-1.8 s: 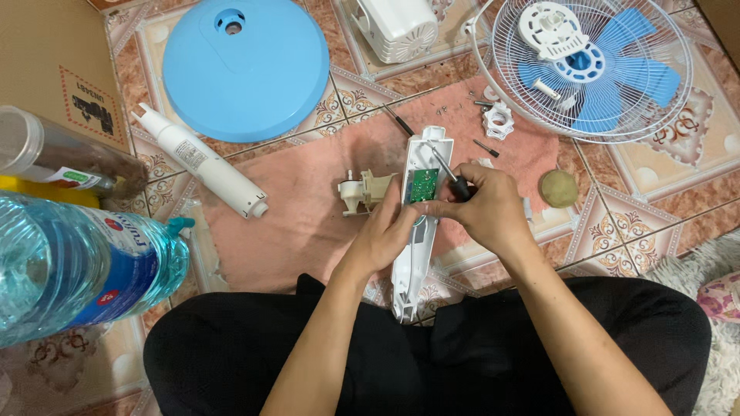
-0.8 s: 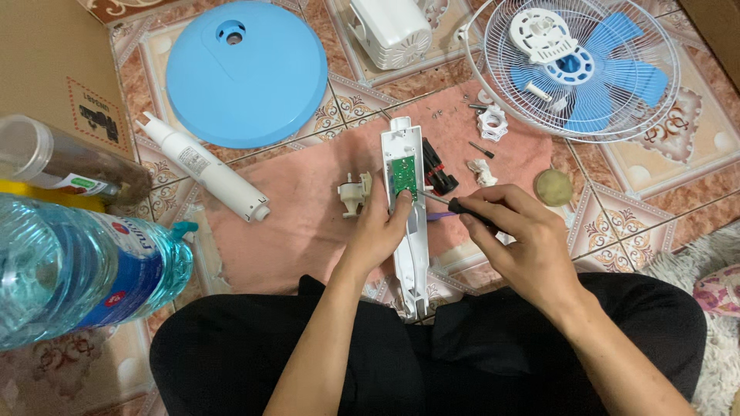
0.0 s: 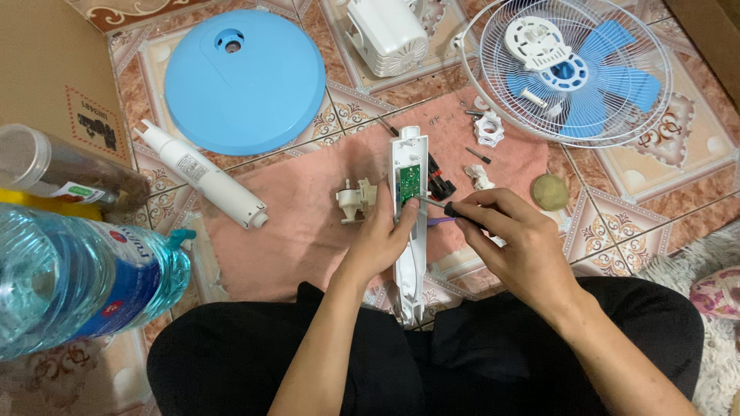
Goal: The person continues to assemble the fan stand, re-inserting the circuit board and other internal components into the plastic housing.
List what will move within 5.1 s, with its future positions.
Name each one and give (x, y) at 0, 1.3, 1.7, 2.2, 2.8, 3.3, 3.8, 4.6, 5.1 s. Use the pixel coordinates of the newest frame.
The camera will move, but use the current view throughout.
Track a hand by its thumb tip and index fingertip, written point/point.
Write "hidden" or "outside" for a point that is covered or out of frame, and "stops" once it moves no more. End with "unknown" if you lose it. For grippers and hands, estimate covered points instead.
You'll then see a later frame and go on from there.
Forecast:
white fan control housing with circuit board: (409, 225) (406, 228) (404, 228) (412, 232) (412, 232) (418, 236) (419, 229) (425, 233) (366, 221)
black-handled screwdriver: (454, 211) (450, 210) (452, 211) (464, 223) (466, 221) (474, 232) (475, 226) (476, 233) (492, 237)
left hand: (414, 208)/(402, 183) (408, 208)/(397, 185) (408, 207)/(395, 183) (416, 213)/(407, 189) (417, 215)/(407, 189) (422, 219)/(414, 190) (425, 218)/(415, 193) (431, 222)/(422, 196) (360, 193)/(349, 166)
right hand: (460, 218)/(450, 208) (462, 221)/(471, 210) (470, 222)/(489, 224) (471, 215)/(472, 249) (461, 225)/(458, 225) (464, 219)/(470, 242) (467, 217)/(455, 234) (466, 239)/(458, 227) (483, 245)/(484, 228)

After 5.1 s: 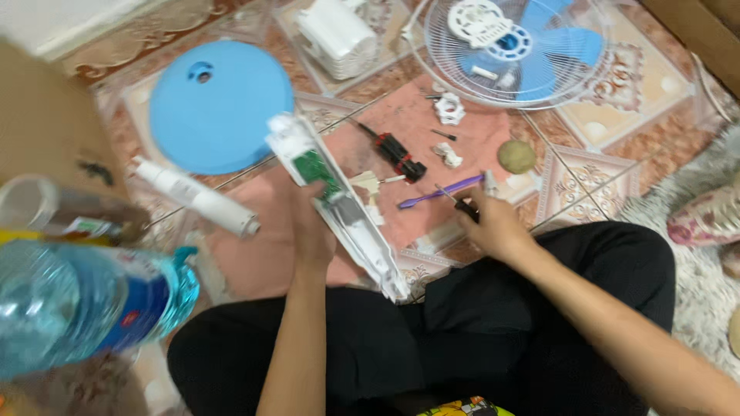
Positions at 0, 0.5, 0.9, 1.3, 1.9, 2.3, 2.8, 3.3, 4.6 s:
white fan control housing with circuit board: (338, 208) (327, 340) (433, 297) (392, 210) (379, 197) (373, 199) (369, 212) stops
black-handled screwdriver: (462, 206) (450, 270) hidden hidden hidden hidden hidden hidden hidden
left hand: (326, 184)/(315, 162) (354, 302)/(346, 276) (398, 346)/(376, 299) (388, 221)/(375, 206) (373, 213)/(372, 193) (364, 214)/(363, 192) (411, 236)/(368, 204) (386, 240)/(368, 202) (358, 247)/(362, 201)
right hand: (455, 214)/(454, 199) (435, 258)/(391, 303) (448, 294)/(419, 252) (412, 238)/(409, 200) (394, 249)/(408, 213) (398, 247)/(402, 211) (421, 251)/(413, 224) (403, 264)/(413, 240) (400, 263)/(407, 246)

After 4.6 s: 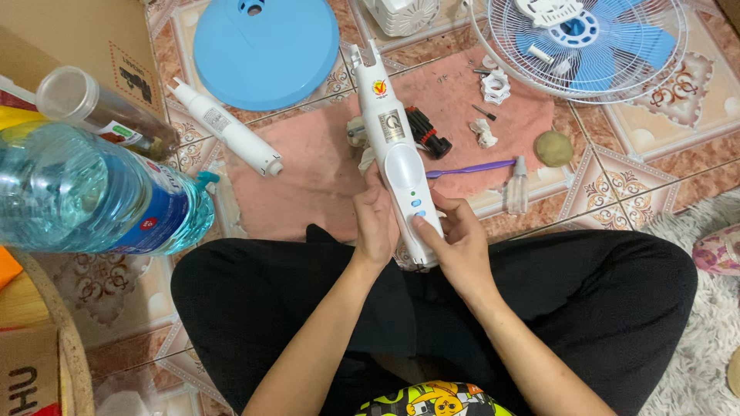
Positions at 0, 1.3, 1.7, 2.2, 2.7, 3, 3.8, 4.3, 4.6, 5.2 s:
white fan control housing with circuit board: (399, 159) (402, 158) (402, 160) (441, 184) (531, 296) (523, 296) (427, 216) (343, 163) (323, 161) (296, 168)
cream fan motor assembly: (358, 138) (358, 138) (358, 138) (358, 138) (380, 144) (385, 143) (281, 81) (171, 50) (176, 84) (185, 66)
left hand: (383, 190)/(395, 149) (384, 191)/(396, 150) (388, 192)/(399, 150) (403, 189)/(415, 175) (365, 158)/(374, 167) (384, 155)/(388, 171) (302, 101)/(301, 100) (202, 74)/(204, 80) (206, 95)/(210, 104) (209, 89)/(219, 94)
right hand: (419, 219)/(429, 205) (429, 215)/(435, 210) (424, 216)/(433, 209) (446, 232)/(470, 194) (570, 336)/(536, 337) (557, 334)/(525, 337) (446, 245)/(435, 230) (355, 193)/(356, 171) (331, 185)/(333, 166) (298, 210)/(310, 158)

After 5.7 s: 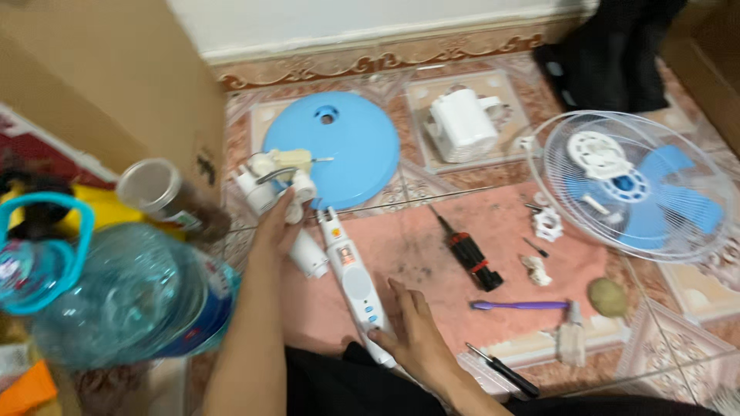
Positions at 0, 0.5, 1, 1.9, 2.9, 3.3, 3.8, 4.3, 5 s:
white fan control housing with circuit board: (356, 284) (361, 282) (358, 275) (350, 263) stops
cream fan motor assembly: (286, 171) (272, 176) (271, 177) (252, 183) stops
purple toothbrush: (520, 305) (520, 305) (520, 305) (520, 305) (541, 304) (559, 278) (560, 283) (562, 289) (562, 289)
small clear spray bottle: (571, 336) (571, 336) (571, 336) (571, 336) (598, 324) (689, 318) outside (569, 315) (549, 310)
olive-green round sponge: (607, 297) (607, 297) (607, 297) (607, 297) (607, 297) (607, 297) (647, 281) (496, 271) (498, 282)
left hand: (291, 190)/(296, 187) (269, 189)/(278, 201) (286, 196)/(258, 192) (323, 172)/(308, 162) (517, 313)/(521, 300) (550, 298)/(555, 279) (669, 285)/(651, 293) (488, 245)/(512, 243) (485, 252)/(519, 255)
right hand: (371, 335)/(391, 281) (456, 362)/(463, 324) (354, 312)/(377, 268) (427, 285)/(435, 257) (579, 342)/(606, 327) (673, 317)/(689, 318) outside (546, 323)/(552, 279) (529, 322)/(534, 282)

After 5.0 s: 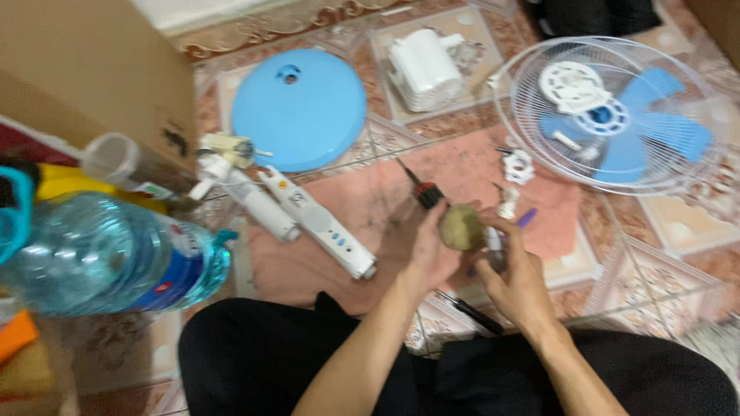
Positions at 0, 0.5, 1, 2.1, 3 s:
black-handled screwdriver: (471, 312) (471, 312) (471, 312) (564, 234) hidden
small clear spray bottle: (496, 248) (496, 250) (500, 253) (584, 306) hidden
olive-green round sponge: (461, 228) (459, 228) (457, 228) (395, 204) (394, 196)
left hand: (442, 198)/(479, 199) (445, 200)/(478, 203) (442, 199)/(477, 202) (376, 180)/(399, 174) (381, 176)/(392, 168)
right hand: (478, 261)/(482, 222) (480, 264)/(483, 218) (488, 262)/(491, 223) (565, 243)/(562, 229) (478, 56)/(479, 43)

